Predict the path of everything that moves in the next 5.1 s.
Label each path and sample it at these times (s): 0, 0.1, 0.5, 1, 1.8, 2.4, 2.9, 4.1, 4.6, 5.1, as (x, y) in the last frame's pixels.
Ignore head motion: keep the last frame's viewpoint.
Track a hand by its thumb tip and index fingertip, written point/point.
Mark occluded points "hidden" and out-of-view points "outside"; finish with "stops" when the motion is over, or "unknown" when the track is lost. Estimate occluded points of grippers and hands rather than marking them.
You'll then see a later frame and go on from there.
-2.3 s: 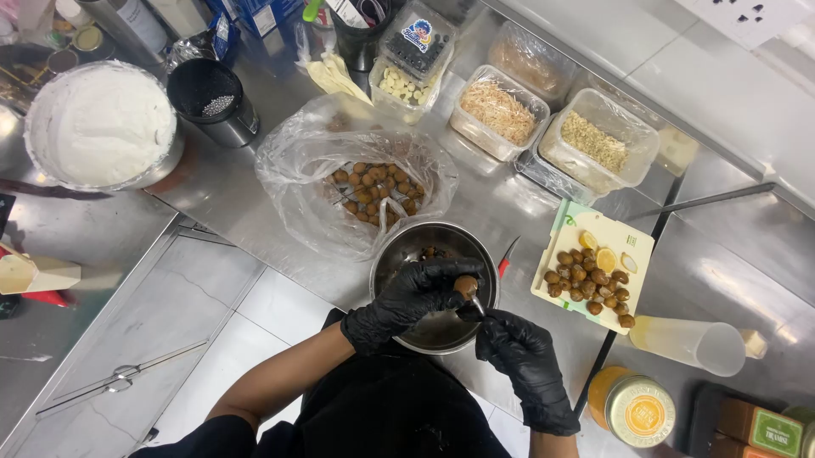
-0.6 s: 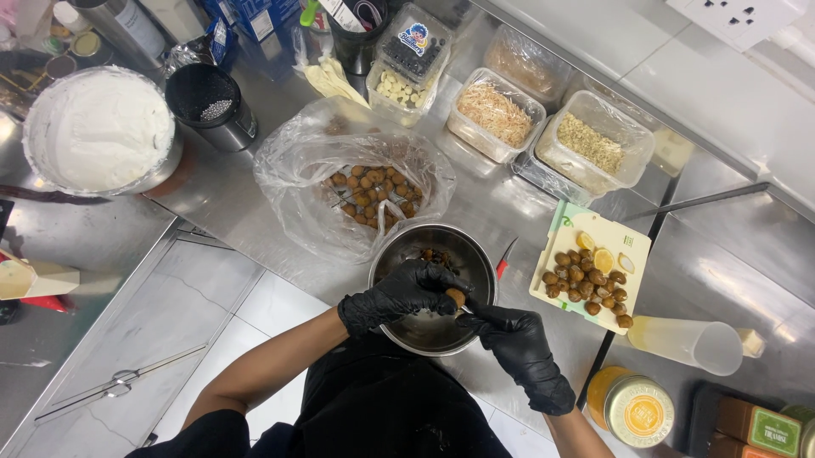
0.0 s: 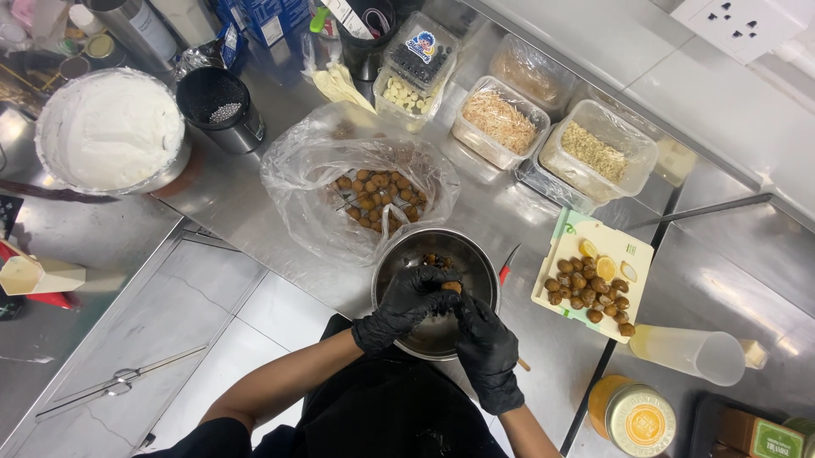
metal pitting tool with wooden handle: (490, 331) (484, 334) (488, 336) (494, 339) (471, 301) (475, 341) (489, 302) (650, 295) (547, 269) (447, 259)
brown longan fruit: (451, 288) (448, 284) (453, 288) (452, 299) (453, 289) (452, 292) (467, 309) hidden hidden hidden
left hand: (454, 302)/(457, 281) (449, 298)/(454, 277) (449, 292)/(453, 280) (455, 311)/(464, 302) (449, 284)/(457, 281) (447, 291)/(458, 282) (462, 306)/(473, 300) (349, 194)/(349, 184) (376, 194)/(379, 190) (416, 248)/(422, 215)
right hand: (460, 320)/(460, 295) (457, 326)/(456, 294) (460, 323)/(462, 300) (467, 335)/(464, 315) (465, 318)/(471, 305) (485, 305)/(480, 305) (474, 311)/(474, 297) (640, 289)/(641, 294) (537, 274)/(542, 263) (449, 271)/(445, 249)

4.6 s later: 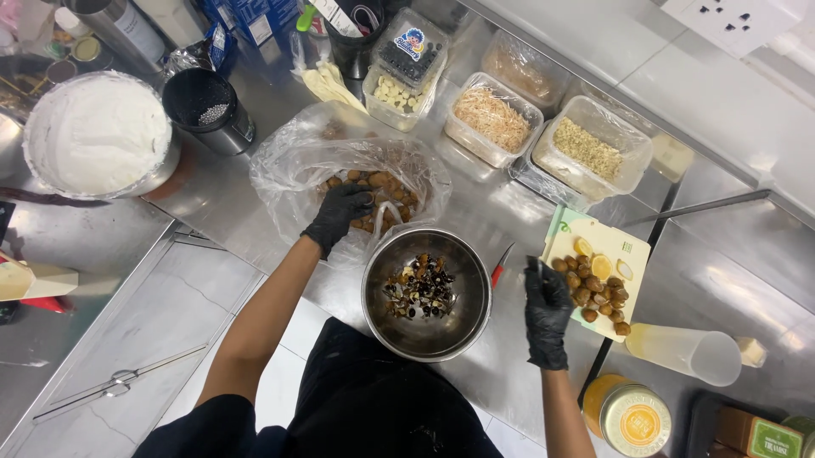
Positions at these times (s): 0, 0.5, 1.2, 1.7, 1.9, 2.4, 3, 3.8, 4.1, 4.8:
metal pitting tool with wooden handle: (540, 270) (438, 260) (446, 296) (449, 295) (453, 299) (468, 319) (475, 303) (457, 301) (455, 312) (459, 296)
brown longan fruit: hidden (406, 234) (428, 288) (425, 286) (427, 283) (403, 324) stops
brown longan fruit: hidden hidden hidden hidden hidden hidden (383, 186) (441, 290) (441, 302) (445, 296)
left hand: (368, 195)/(371, 190) (406, 250)/(412, 216) (431, 306)/(440, 272) (430, 303)/(431, 273) (426, 302)/(435, 270) (371, 215)/(371, 204) (387, 200)/(385, 180) (439, 309)/(452, 278) (439, 320)/(454, 292) (449, 312)/(456, 290)
right hand: (530, 274)/(535, 264) (441, 273)/(436, 251) (448, 320)/(441, 296) (445, 312)/(444, 289) (455, 321)/(455, 296) (472, 337)/(466, 306) (479, 322)/(473, 302) (462, 325)/(458, 294) (464, 337)/(452, 312) (457, 307)/(451, 293)

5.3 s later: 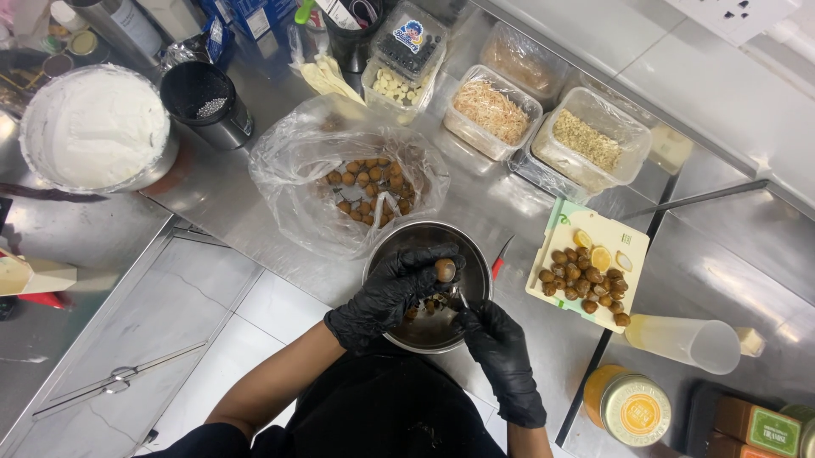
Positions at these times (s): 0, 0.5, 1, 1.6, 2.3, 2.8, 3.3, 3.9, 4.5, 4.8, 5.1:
metal pitting tool with wooden handle: (462, 300) (461, 303) (457, 311) (465, 305) (495, 338) (497, 360) (457, 354) (431, 304) (424, 329) (443, 278) (422, 295)
brown longan fruit: (444, 270) (452, 293) (451, 301) (454, 297) (450, 314) (458, 322) (451, 297) (435, 283) (420, 271) (441, 262) (424, 280)
left hand: (438, 278)/(450, 256) (443, 304)/(456, 274) (435, 306)/(460, 292) (449, 318)/(470, 290) (452, 335)/(465, 312) (454, 332)/(474, 316) (445, 308)/(465, 293) (429, 283)/(441, 282) (411, 273)/(426, 273) (435, 253)/(444, 255) (419, 281)/(437, 279)
right hand: (466, 317)/(463, 302) (465, 316)/(451, 318) (458, 329)/(449, 317) (468, 317)/(461, 325) (462, 332)/(462, 317) (463, 335)/(467, 323) (443, 320)/(458, 305) (424, 314)/(437, 293) (405, 299)/(411, 289) (430, 287)/(444, 276) (415, 304)/(424, 285)

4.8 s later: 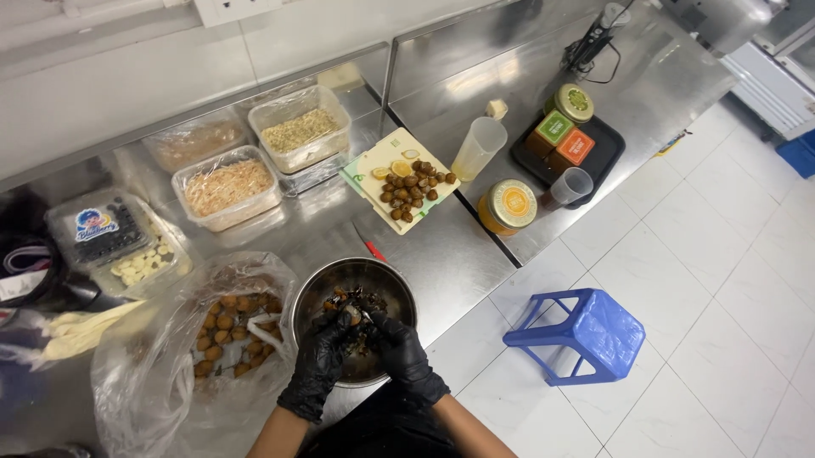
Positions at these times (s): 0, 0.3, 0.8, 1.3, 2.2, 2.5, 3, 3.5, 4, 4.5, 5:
metal pitting tool with wooden handle: (368, 319) (375, 346) (378, 332) (374, 321) (435, 199) (423, 194) (414, 222) (352, 297) (332, 322) (360, 322) (386, 327)
brown longan fruit: (353, 316) (362, 339) (364, 325) (356, 314) (431, 198) hidden hidden hidden hidden hidden hidden
brown longan fruit: hidden hidden hidden hidden hidden hidden hidden (228, 311) (305, 320) (334, 325) (339, 311)
left hand: (342, 318)/(348, 309) (361, 345)/(367, 326) (362, 333)/(358, 313) (360, 325)/(356, 309) (307, 314)/(308, 299) (247, 331)/(244, 327) (239, 314)/(221, 304) (221, 317)/(226, 303) (307, 337)/(296, 303) (348, 337)/(332, 312) (339, 318)/(340, 297)
right hand: (371, 336)/(367, 318) (381, 357)/(367, 340) (378, 342)/(367, 329) (389, 341)/(378, 326) (418, 204)/(424, 197) (409, 202)/(413, 194) (409, 229)/(409, 219) (362, 302)/(355, 289) (347, 335)/(328, 317) (365, 341)/(354, 325) (399, 336)/(396, 315)

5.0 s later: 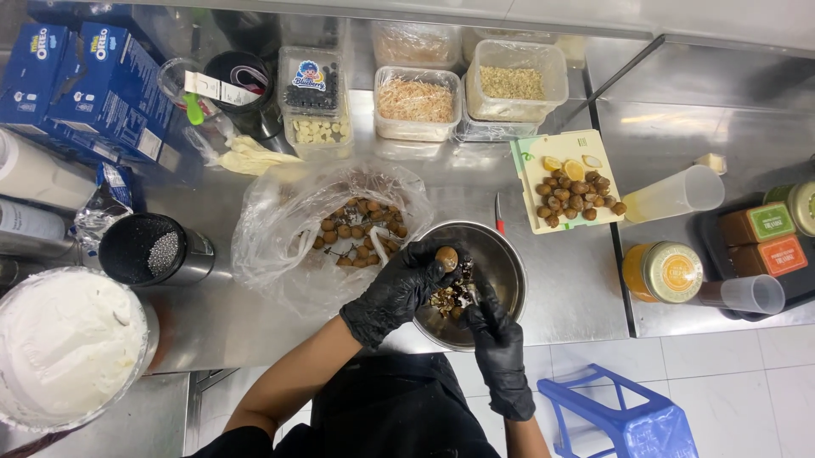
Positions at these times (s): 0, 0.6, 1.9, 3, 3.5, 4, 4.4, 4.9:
metal pitting tool with wooden handle: (470, 298) (476, 296) (475, 307) (482, 285) (563, 228) (565, 221) (571, 221) (574, 224)
brown longan fruit: (446, 258) (465, 282) (465, 298) (449, 271) (554, 224) (556, 212) hidden hidden
left hand: (443, 264)/(453, 247) (454, 295)/(466, 267) (462, 310)/(483, 291) (447, 278)/(455, 260) (391, 229)/(389, 221) (356, 225)/(352, 215) (338, 202)/(332, 189) (357, 204)/(345, 197)
right hand: (477, 313)/(484, 293) (482, 313)/(474, 306) (474, 320)/(472, 306) (467, 295)/(486, 263) (544, 227)/(547, 223) (553, 216)/(563, 216) (556, 219)/(559, 216) (560, 229)/(562, 218)

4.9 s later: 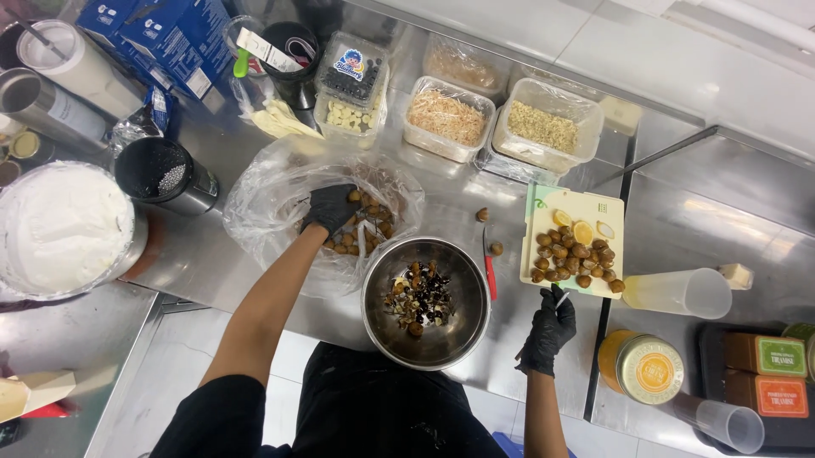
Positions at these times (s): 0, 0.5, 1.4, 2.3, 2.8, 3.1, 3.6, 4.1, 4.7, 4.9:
metal pitting tool with wooden handle: (562, 299) (432, 287) (457, 335) (443, 309) (452, 309) (448, 307) (446, 318) (450, 318) (482, 335) (487, 338)
brown longan fruit: (354, 196) (412, 271) (423, 279) (430, 296) (439, 301) (439, 297) (436, 311) (437, 313) (433, 334) (438, 318)
left hand: (360, 204)/(353, 193) (416, 288)/(427, 255) (429, 302)/(426, 270) (429, 316)/(437, 285) (430, 316)/(447, 290) (433, 302)/(443, 290) (431, 304)/(440, 299) (433, 328)/(448, 306) (433, 356)/(444, 332) (441, 335)/(446, 311)
right hand: (546, 298)/(552, 288) (441, 308)/(434, 276) (468, 305)/(455, 303) (455, 320)/(440, 325) (451, 325)/(444, 312) (451, 322)/(441, 325) (451, 338)/(445, 321) (460, 336)/(451, 312) (451, 341)/(449, 331) (456, 341)/(453, 316)

